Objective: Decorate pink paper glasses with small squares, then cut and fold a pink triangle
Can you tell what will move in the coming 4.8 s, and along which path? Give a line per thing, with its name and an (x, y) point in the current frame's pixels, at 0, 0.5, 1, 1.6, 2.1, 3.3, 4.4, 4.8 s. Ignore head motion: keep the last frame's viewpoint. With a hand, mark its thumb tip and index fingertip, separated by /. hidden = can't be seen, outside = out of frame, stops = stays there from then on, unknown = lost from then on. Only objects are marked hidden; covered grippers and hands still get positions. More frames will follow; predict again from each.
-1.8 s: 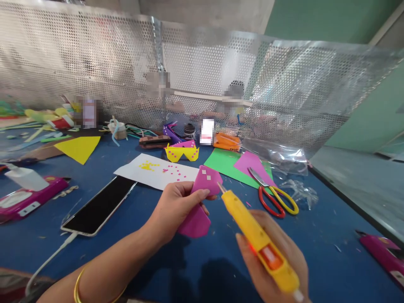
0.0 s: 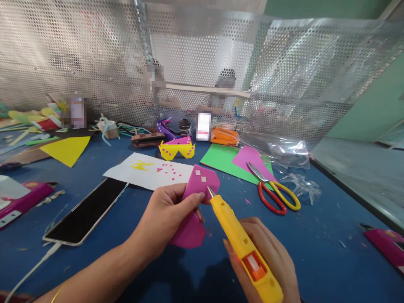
pink paper glasses: (196, 205) (195, 205) (195, 204) (195, 205) (195, 204) (196, 205) (193, 208) (184, 203)
yellow hot glue gun: (244, 245) (245, 245) (245, 244) (243, 242) (243, 242) (244, 247) (296, 222) (309, 179)
left hand: (206, 193)/(207, 199) (207, 194)/(208, 198) (207, 193)/(208, 200) (206, 193)/(207, 200) (205, 192)/(208, 200) (206, 193)/(207, 200) (207, 194)/(209, 202) (198, 187)/(200, 194)
right hand: (232, 242)/(230, 241) (232, 241)/(234, 245) (235, 241)/(236, 248) (234, 240)/(235, 249) (233, 240)/(236, 248) (233, 241)/(235, 249) (265, 225)/(263, 211) (302, 187)/(305, 185)

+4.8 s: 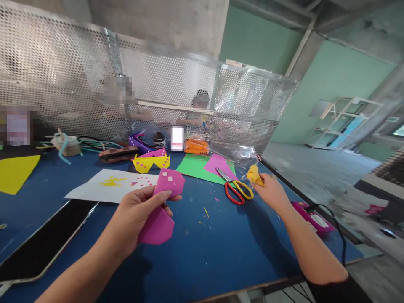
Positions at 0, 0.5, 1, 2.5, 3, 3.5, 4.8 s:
pink paper glasses: (162, 205) (128, 191) (104, 190) (105, 194) (114, 196) (151, 203) (190, 207)
small white paper square: hidden hidden hidden (150, 196) (163, 196) (183, 194) (202, 198)
left hand: (173, 190)/(175, 197) (140, 177)/(142, 179) (116, 176)/(118, 178) (116, 181)/(117, 187) (125, 181)/(128, 187) (162, 190)/(165, 195) (195, 203)/(198, 203)
right hand: (252, 183)/(254, 181) (254, 181)/(258, 184) (253, 181)/(256, 182) (157, 196)/(155, 197) (157, 182)/(159, 184) (182, 187)/(184, 193) (207, 193)/(205, 196)

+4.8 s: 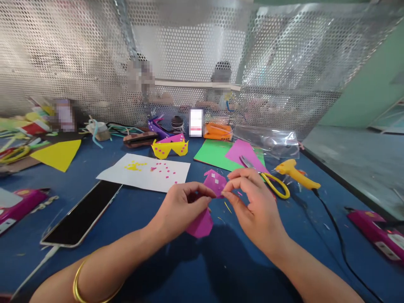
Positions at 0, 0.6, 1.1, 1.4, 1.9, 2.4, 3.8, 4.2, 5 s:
small white paper square: (222, 194) (216, 197) (216, 194) (215, 194) (223, 191) (228, 192) (219, 198) (219, 198) (214, 189)
left hand: (212, 199)/(216, 199) (216, 200)/(216, 202) (218, 196)/(218, 200) (217, 196)/(217, 200) (214, 199)/(214, 199) (217, 201)/(206, 191) (217, 201)/(215, 204) (218, 201)/(215, 204) (212, 193)/(213, 193)
right hand: (228, 190)/(226, 193) (226, 190)/(223, 190) (224, 193)/(224, 194) (223, 193)/(222, 195) (231, 190)/(229, 194) (233, 191)/(234, 197) (226, 197)/(225, 200) (224, 198)/(226, 200) (228, 200)/(218, 190)

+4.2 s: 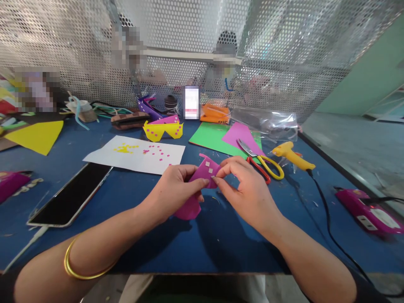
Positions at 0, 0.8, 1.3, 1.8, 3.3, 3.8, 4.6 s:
small white paper square: (213, 178) (207, 169) (206, 170) (207, 171) (208, 171) (207, 170) (207, 177)
left hand: (211, 181)/(209, 184) (205, 172)/(206, 173) (206, 172)/(206, 174) (206, 172)/(207, 174) (207, 173)/(207, 174) (205, 172)/(205, 176) (208, 176)/(207, 179)
right hand: (218, 178)/(220, 180) (222, 179)/(212, 168) (223, 182)/(209, 168) (230, 181)/(212, 168) (234, 182)/(213, 172) (232, 169)/(229, 166) (217, 175)/(217, 185)

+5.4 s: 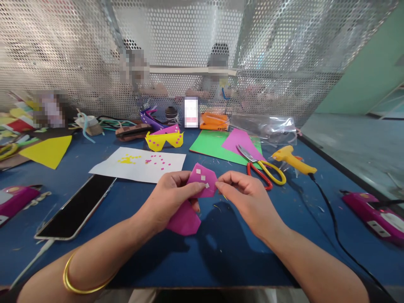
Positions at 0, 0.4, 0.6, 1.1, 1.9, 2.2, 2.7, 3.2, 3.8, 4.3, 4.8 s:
pink paper glasses: (194, 198) (190, 192) (190, 195) (189, 200) (188, 201) (201, 177) (219, 153) (207, 164) (212, 183) (208, 183) (205, 183)
small white paper square: (207, 185) (202, 178) (203, 179) (204, 184) (205, 189) (220, 174) (235, 157) (224, 167) (224, 191) hidden hidden
left hand: (207, 184)/(206, 187) (202, 176)/(201, 183) (202, 176)/(202, 183) (204, 176)/(202, 190) (205, 181)/(200, 196) (193, 162)/(197, 164) (196, 164)/(190, 158) (194, 167)/(193, 166) (195, 181)/(191, 169) (205, 179)/(210, 180) (204, 181)/(209, 184)
right hand: (216, 182)/(218, 193) (208, 196)/(213, 208) (215, 193)/(214, 196) (211, 193)/(211, 201) (213, 179)/(215, 188) (227, 167)/(230, 180) (244, 156)/(244, 168) (253, 154)/(257, 151) (228, 169)/(230, 162) (220, 174)/(216, 169) (213, 180)/(206, 174)

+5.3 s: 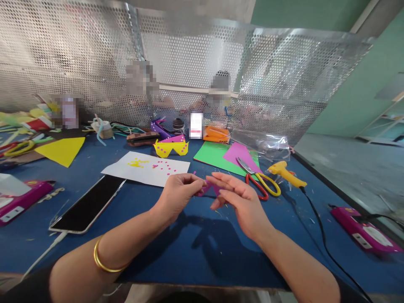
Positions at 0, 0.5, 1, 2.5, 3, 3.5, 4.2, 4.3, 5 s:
pink paper glasses: (208, 186) (212, 188) (216, 187) (212, 188) (212, 189) (206, 186) (203, 183) (200, 182) (196, 180)
yellow hot glue gun: (286, 174) (286, 174) (286, 174) (280, 170) (273, 158) (214, 171) (234, 181) (229, 181) (218, 197)
small white paper square: hidden hidden hidden (223, 195) (222, 195) (217, 196) (209, 198) (208, 196) hidden
left hand: (206, 182)/(207, 188) (202, 168)/(205, 170) (208, 158)/(206, 163) (195, 186)/(191, 183) (194, 188)/(190, 183) (197, 188)/(194, 183) (191, 175)/(191, 179) (190, 174)/(190, 177) (190, 173)/(191, 175)
right hand: (220, 191)/(213, 174) (231, 177)/(228, 168) (234, 175)/(230, 170) (287, 178)/(291, 174) (255, 164)/(259, 163) (211, 182)/(217, 184) (221, 183)/(218, 175) (217, 186)/(215, 181) (209, 200)/(215, 193)

